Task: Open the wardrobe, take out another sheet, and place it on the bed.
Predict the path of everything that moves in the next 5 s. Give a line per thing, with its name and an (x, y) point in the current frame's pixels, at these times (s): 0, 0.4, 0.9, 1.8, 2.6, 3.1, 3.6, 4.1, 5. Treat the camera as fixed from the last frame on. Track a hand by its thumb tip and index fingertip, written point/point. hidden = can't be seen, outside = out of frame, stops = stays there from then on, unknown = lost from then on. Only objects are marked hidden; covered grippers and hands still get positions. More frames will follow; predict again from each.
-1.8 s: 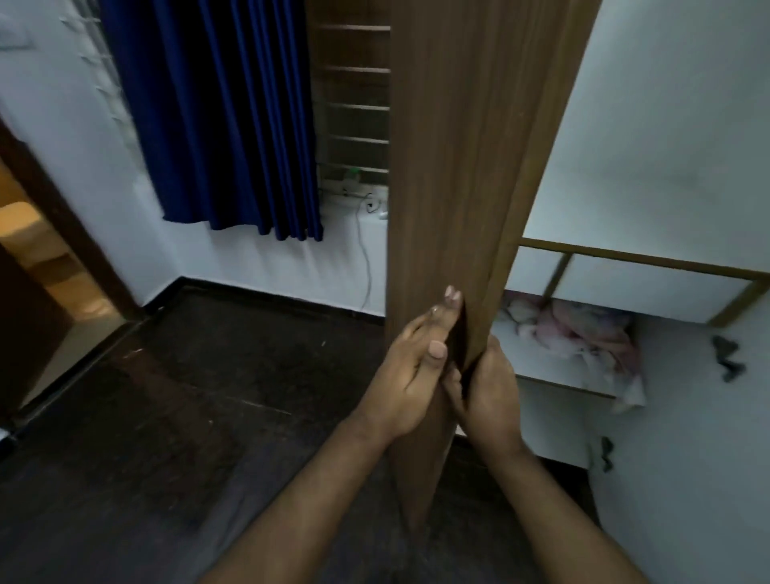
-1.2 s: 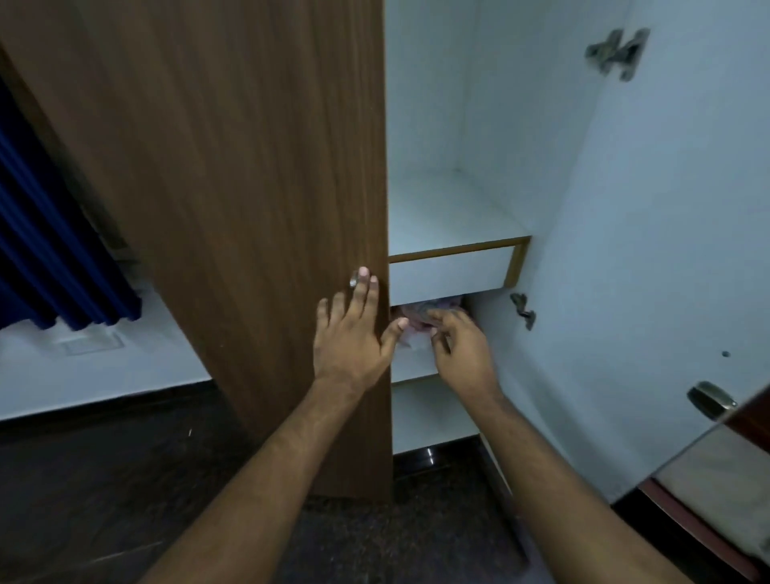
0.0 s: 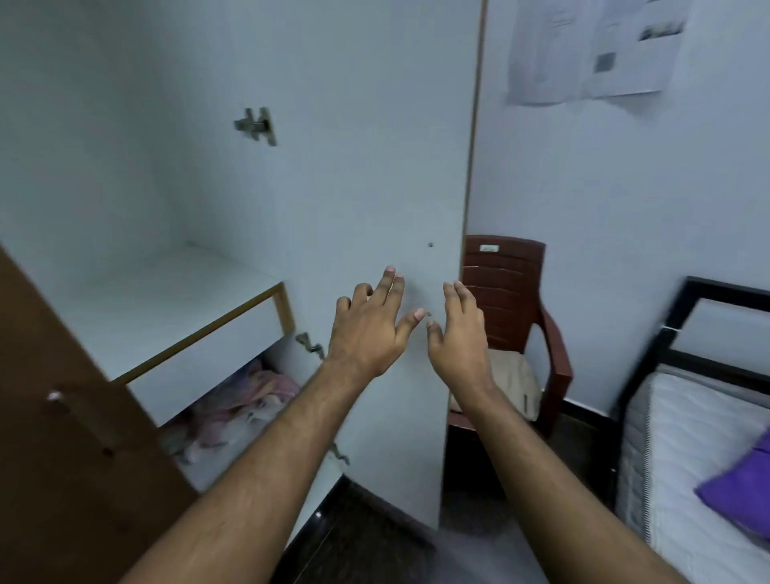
brown wooden wardrobe door: (66, 458) (66, 458) (66, 458) (66, 458) outside outside outside outside outside
brown wooden wardrobe door: (367, 223) (372, 205) (357, 224) (180, 237) (185, 238) (183, 245) (179, 238) (181, 247) (126, 397)
left hand: (418, 308)/(398, 272) (448, 264)/(480, 236) (424, 283)/(440, 262) (105, 373)/(103, 321) (72, 361)/(92, 395) (88, 385)/(80, 420) (65, 383)/(70, 398) (83, 400)/(58, 411) outside
right hand: (433, 322)/(449, 286) (455, 305)/(468, 265) (434, 290)/(421, 286) (153, 334)/(154, 349) (133, 330)/(141, 347) (150, 339)/(148, 355) (125, 330)/(125, 349) (122, 331)/(118, 354) outside

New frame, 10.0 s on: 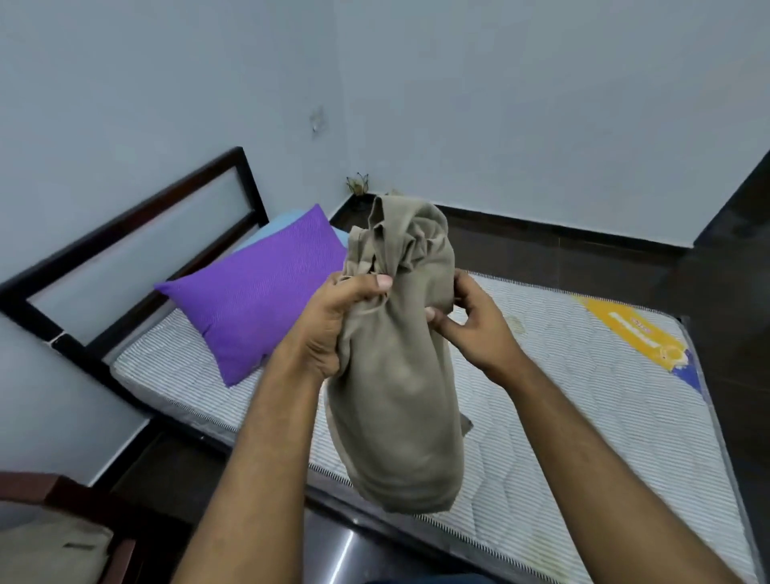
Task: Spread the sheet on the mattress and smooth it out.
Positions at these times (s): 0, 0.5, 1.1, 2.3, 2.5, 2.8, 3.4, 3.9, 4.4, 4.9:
beige cloth sheet: (397, 361) (460, 297) (452, 336) (468, 348) (468, 335) (412, 309) (378, 321) (421, 347) (439, 340) (473, 320)
left hand: (392, 288)/(408, 277) (436, 205)/(448, 216) (419, 212)/(390, 202) (452, 325)/(431, 317) (442, 321)/(421, 320) (368, 211)/(372, 225) (336, 216)/(315, 251) (414, 311)/(398, 292) (433, 251)/(439, 244) (437, 324)/(430, 316)
right hand: (420, 310)/(428, 284) (503, 216)/(506, 212) (465, 229)/(457, 232) (486, 232)/(475, 222) (502, 224)/(489, 206) (456, 248)/(459, 239) (468, 297)/(463, 298) (473, 223)/(481, 232) (449, 281)/(440, 257) (522, 215)/(512, 190)

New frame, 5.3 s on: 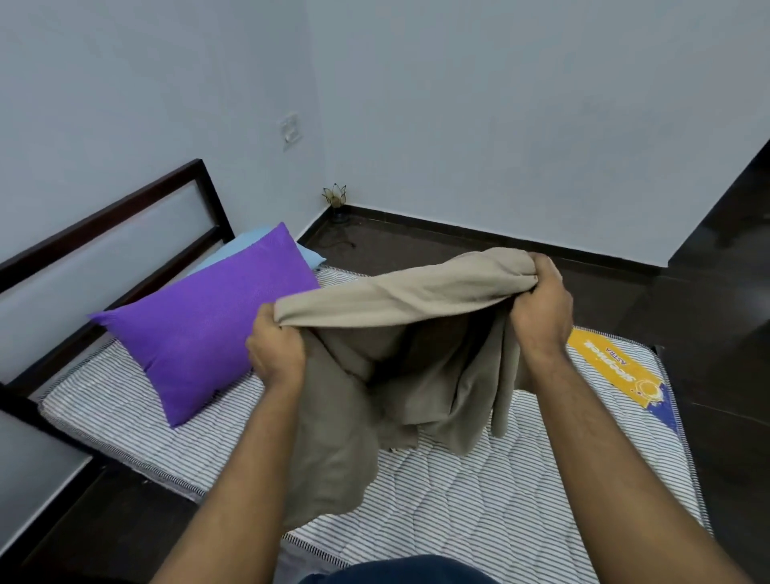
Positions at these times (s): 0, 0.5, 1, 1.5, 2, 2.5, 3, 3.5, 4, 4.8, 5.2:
beige cloth sheet: (397, 355) (389, 333) (378, 398) (373, 433) (359, 411) (375, 448) (354, 439) (396, 451) (391, 455) (374, 469) (401, 466)
left hand: (276, 328)/(281, 311) (304, 282)/(247, 260) (336, 397)/(312, 372) (397, 386)/(410, 372) (339, 344)/(353, 343) (418, 410)/(419, 355) (362, 316)/(376, 314) (422, 328)/(414, 305) (409, 313)/(393, 281) (389, 324)/(394, 314) (443, 341)/(427, 345)
right hand: (536, 296)/(521, 259) (510, 315)/(495, 280) (464, 369)/(452, 373) (408, 390)/(418, 377) (455, 341)/(449, 342) (390, 315)/(396, 318) (408, 352)/(417, 351) (420, 309)/(418, 307) (415, 319)/(435, 315) (396, 314)/(397, 316) (447, 314)/(445, 315)

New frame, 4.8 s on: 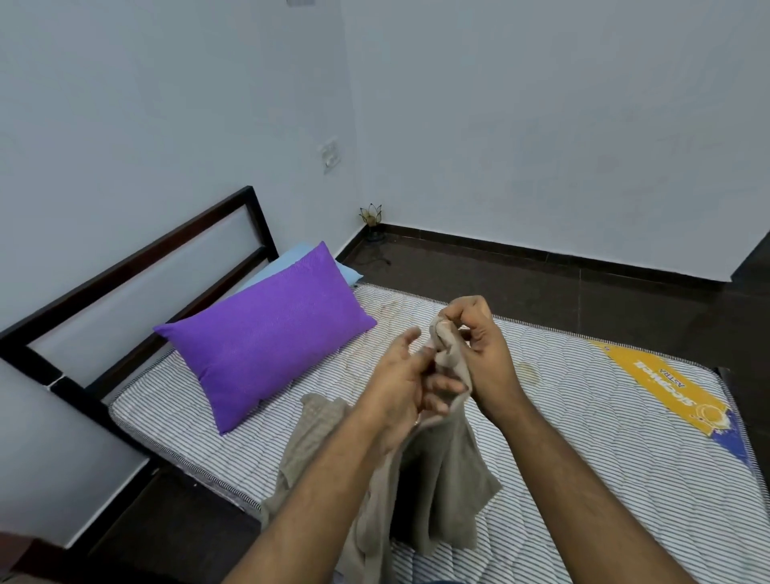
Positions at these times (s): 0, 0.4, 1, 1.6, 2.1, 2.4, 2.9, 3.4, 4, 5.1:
beige cloth sheet: (415, 476) (442, 475) (457, 462) (447, 418) (444, 437) (427, 428) (436, 428) (428, 440) (426, 449) (406, 431)
left hand: (429, 337)/(433, 327) (482, 354)/(466, 357) (474, 348)/(467, 370) (429, 302)/(418, 333) (449, 336)/(450, 338) (420, 299)/(421, 317) (444, 352)/(436, 339) (387, 321)/(420, 322) (456, 359)/(438, 300) (403, 328)/(380, 315)
right hand: (436, 327)/(437, 329) (485, 327)/(484, 329) (541, 293)/(542, 302) (542, 284)/(542, 302) (481, 315)/(477, 323) (504, 331)/(505, 357) (536, 276)/(525, 310) (532, 287)/(509, 306) (519, 288)/(503, 299) (489, 305)/(478, 320)

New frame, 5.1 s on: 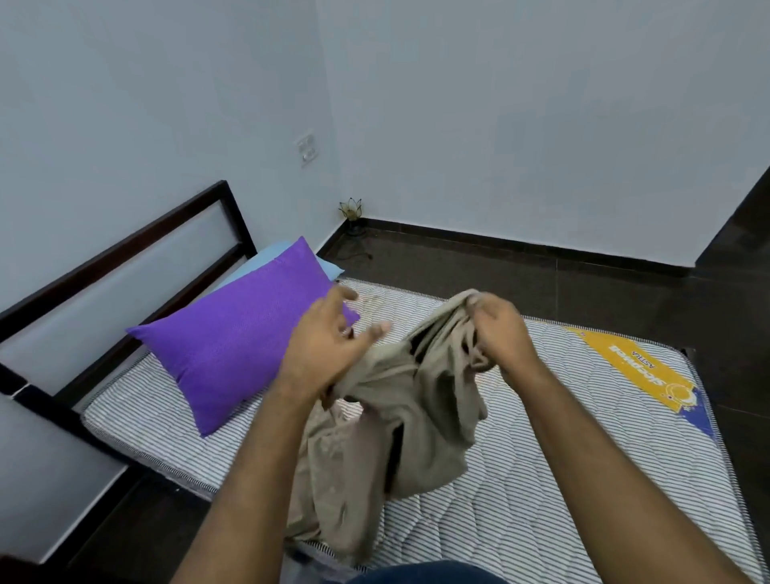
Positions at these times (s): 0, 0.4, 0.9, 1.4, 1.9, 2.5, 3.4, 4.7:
beige cloth sheet: (391, 421) (385, 376) (381, 379) (409, 406) (400, 383) (393, 358) (383, 344) (401, 381)
left hand: (384, 318)/(361, 307) (289, 318)/(302, 327) (368, 258)/(382, 258) (409, 299)/(392, 260) (345, 326)/(339, 317) (321, 205)/(327, 181) (365, 262)/(379, 245) (371, 311)/(394, 277)
right hand: (469, 294)/(459, 309) (584, 282)/(573, 274) (377, 382)/(388, 316) (414, 326)/(436, 335) (507, 259)/(494, 266) (483, 352)/(484, 354) (526, 311)/(505, 296) (459, 317)/(456, 311)

